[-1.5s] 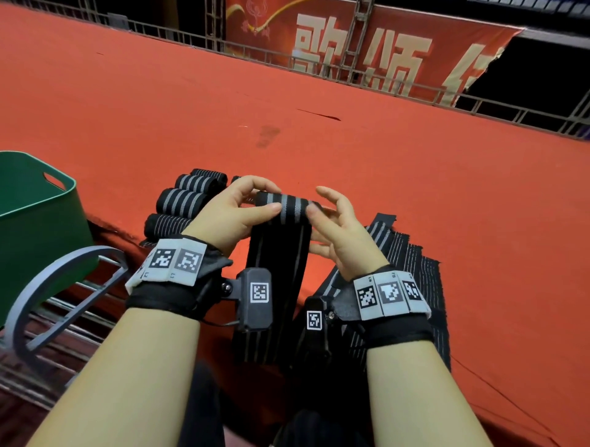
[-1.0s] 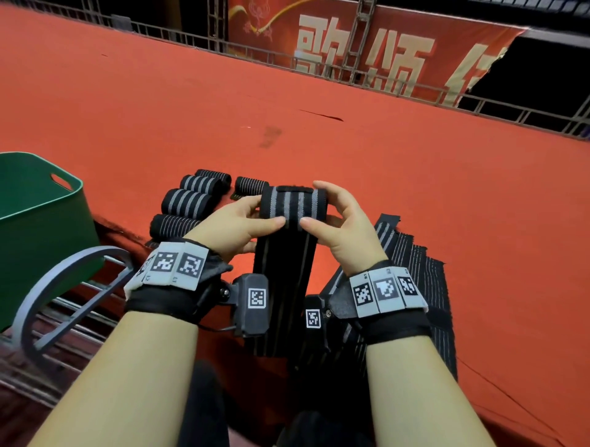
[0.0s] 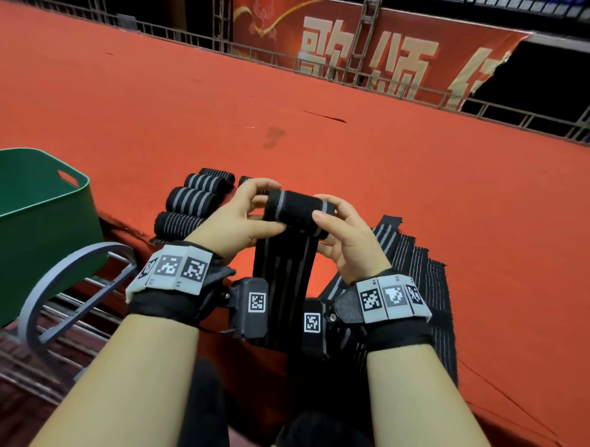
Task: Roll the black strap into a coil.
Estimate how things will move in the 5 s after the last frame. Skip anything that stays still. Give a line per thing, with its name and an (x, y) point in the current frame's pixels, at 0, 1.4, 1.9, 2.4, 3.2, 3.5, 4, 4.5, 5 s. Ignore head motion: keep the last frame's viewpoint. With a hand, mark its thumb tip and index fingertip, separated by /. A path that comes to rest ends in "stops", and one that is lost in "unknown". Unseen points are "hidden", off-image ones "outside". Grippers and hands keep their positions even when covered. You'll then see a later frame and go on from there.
black strap with wide grey stripes: (290, 240) (299, 242) (300, 232) (294, 228) (285, 231) (267, 231) (260, 209) (258, 196) (260, 197)
left hand: (287, 224)/(285, 186) (287, 206)/(293, 198) (289, 242)/(291, 190) (277, 188)/(290, 194) (276, 236)/(271, 195) (254, 220)/(252, 203) (255, 196)/(247, 185) (251, 181)/(244, 183) (256, 185)/(249, 183)
right hand: (309, 213)/(310, 199) (321, 224)/(319, 203) (315, 209)/(311, 202) (305, 231)/(320, 195) (294, 232)/(303, 203) (278, 241)/(282, 209) (264, 214)/(270, 194) (255, 200)/(267, 186) (278, 198)/(285, 188)

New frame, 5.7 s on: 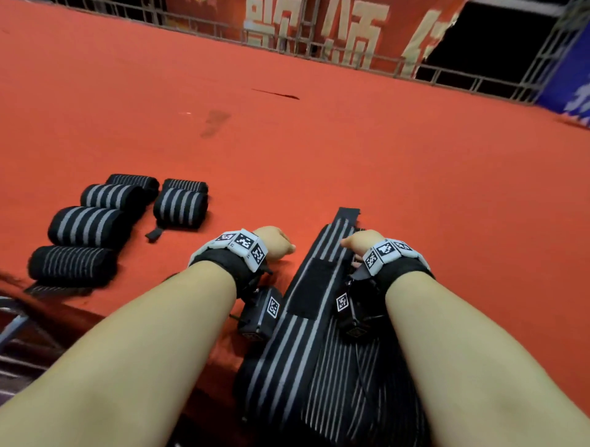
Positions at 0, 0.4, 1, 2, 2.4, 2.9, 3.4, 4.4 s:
black strap with wide grey stripes: (302, 312) (299, 307) (223, 280) (219, 313) (218, 311) (219, 312) (216, 322) (203, 332)
left hand: (294, 247)/(290, 250) (297, 242)/(295, 253) (215, 223)/(221, 222) (222, 245)/(230, 240) (223, 246)/(230, 242) (220, 238)/(232, 242) (219, 239)/(220, 227) (197, 210)/(222, 230)
right hand: (339, 238)/(344, 247) (330, 239)/(338, 218) (275, 155)/(267, 162) (268, 198)/(243, 212) (254, 211)/(251, 203) (256, 234)/(256, 205) (240, 236)/(269, 206) (238, 244)/(224, 232)

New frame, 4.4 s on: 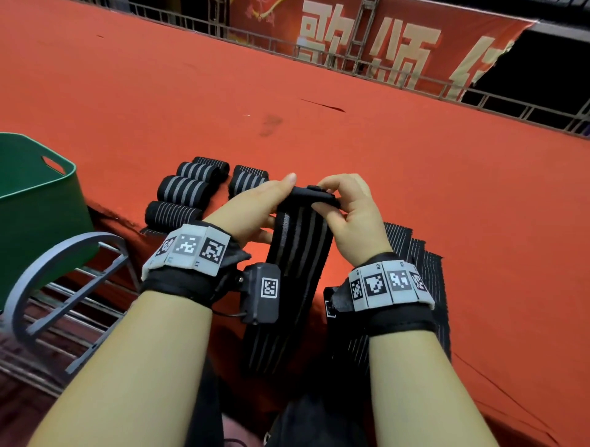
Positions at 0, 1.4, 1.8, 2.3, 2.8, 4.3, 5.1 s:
black strap with wide grey stripes: (296, 253) (294, 248) (293, 241) (297, 240) (289, 237) (288, 233) (291, 231)
left hand: (295, 173)/(308, 192) (291, 170)/(296, 184) (297, 190)/(295, 174) (292, 187)/(297, 184) (289, 210)/(291, 188) (283, 214)/(276, 179) (273, 169)/(282, 186)
right hand: (317, 204)/(314, 190) (309, 208)/(318, 187) (318, 195)/(324, 180) (310, 220)/(321, 182) (322, 188)/(320, 184) (336, 179)/(296, 198) (316, 206)/(317, 185)

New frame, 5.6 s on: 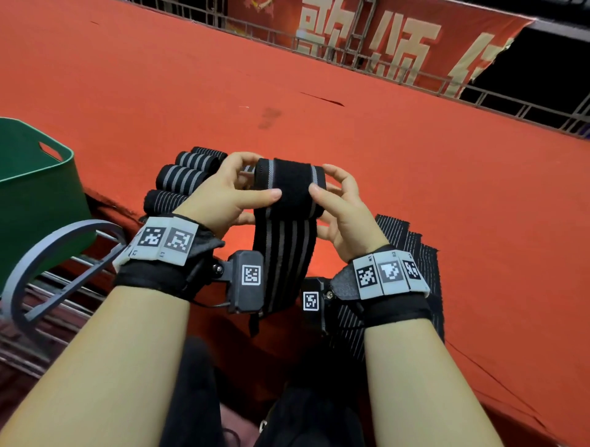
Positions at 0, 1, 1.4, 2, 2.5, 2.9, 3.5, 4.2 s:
black strap with wide grey stripes: (288, 212) (294, 213) (289, 207) (288, 211) (258, 222) (248, 205) (246, 192) (245, 194)
left hand: (277, 192)/(270, 163) (272, 168)/(271, 168) (279, 201)/(275, 179) (261, 216)/(275, 180) (259, 196)/(252, 195) (257, 181)/(231, 181) (243, 188)/(227, 178) (239, 184)/(223, 168)
right hand: (303, 187)/(315, 167) (318, 198)/(320, 177) (305, 201)/(318, 168) (309, 194)/(308, 189) (257, 228)/(262, 198) (255, 210)/(260, 184) (245, 204)/(256, 180) (254, 200)/(265, 179)

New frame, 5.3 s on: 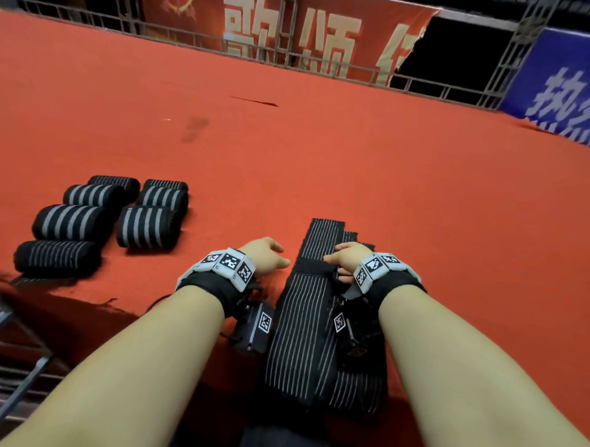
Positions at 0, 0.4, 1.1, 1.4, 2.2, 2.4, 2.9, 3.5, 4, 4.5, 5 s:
black strap with thin pinstripes: (304, 309) (302, 306) (211, 261) (184, 266) (193, 285) (195, 284) (193, 286) (183, 281) (188, 279) (190, 279) (192, 278)
left hand: (288, 261)/(281, 251) (287, 255)/(282, 250) (188, 232)/(197, 212) (160, 259)/(162, 232) (167, 178)/(190, 201) (185, 206)/(192, 199) (172, 194)/(173, 196) (172, 214)/(168, 201) (169, 201)/(183, 214) (181, 240)/(174, 225) (174, 209)/(185, 217)
right hand: (324, 257)/(334, 250) (315, 255)/(325, 239) (255, 200)/(274, 186) (227, 206)/(243, 171) (236, 221)/(210, 198) (243, 222)/(212, 203) (222, 225)/(212, 216) (220, 210)/(210, 210) (220, 226)/(211, 225) (220, 214)/(217, 213) (215, 240)/(210, 225)

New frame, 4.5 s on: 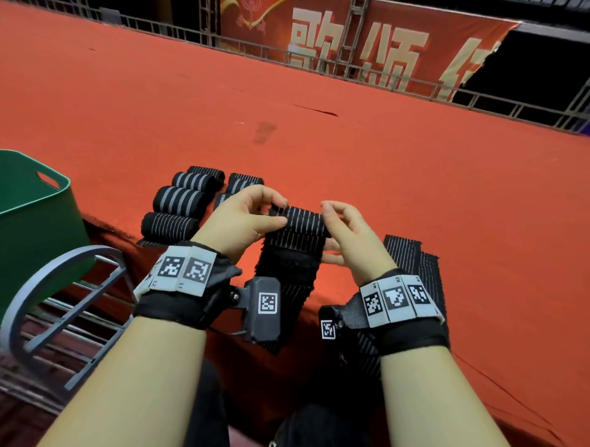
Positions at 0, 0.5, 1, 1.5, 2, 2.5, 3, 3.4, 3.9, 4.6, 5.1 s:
black strap with thin pinstripes: (294, 253) (296, 253) (293, 251) (296, 253) (293, 245) (292, 244) (281, 239) (283, 234) (275, 240) (240, 240) (230, 236)
left hand: (284, 222)/(284, 208) (284, 195)/(289, 203) (289, 218)/(285, 204) (289, 202)/(293, 217) (276, 227)/(283, 202) (280, 206)/(285, 210) (273, 232)/(272, 200) (277, 218)/(276, 211) (270, 239)/(267, 216) (221, 234)/(212, 226) (220, 230)/(206, 222)
right hand: (320, 203)/(316, 203) (311, 226)/(313, 211) (315, 218)/(316, 205) (315, 234)/(323, 222) (322, 211)/(319, 207) (312, 235)/(314, 218) (307, 218)/(303, 212) (304, 244)/(305, 219) (297, 233)/(301, 218) (251, 240)/(259, 232) (239, 235)/(253, 232)

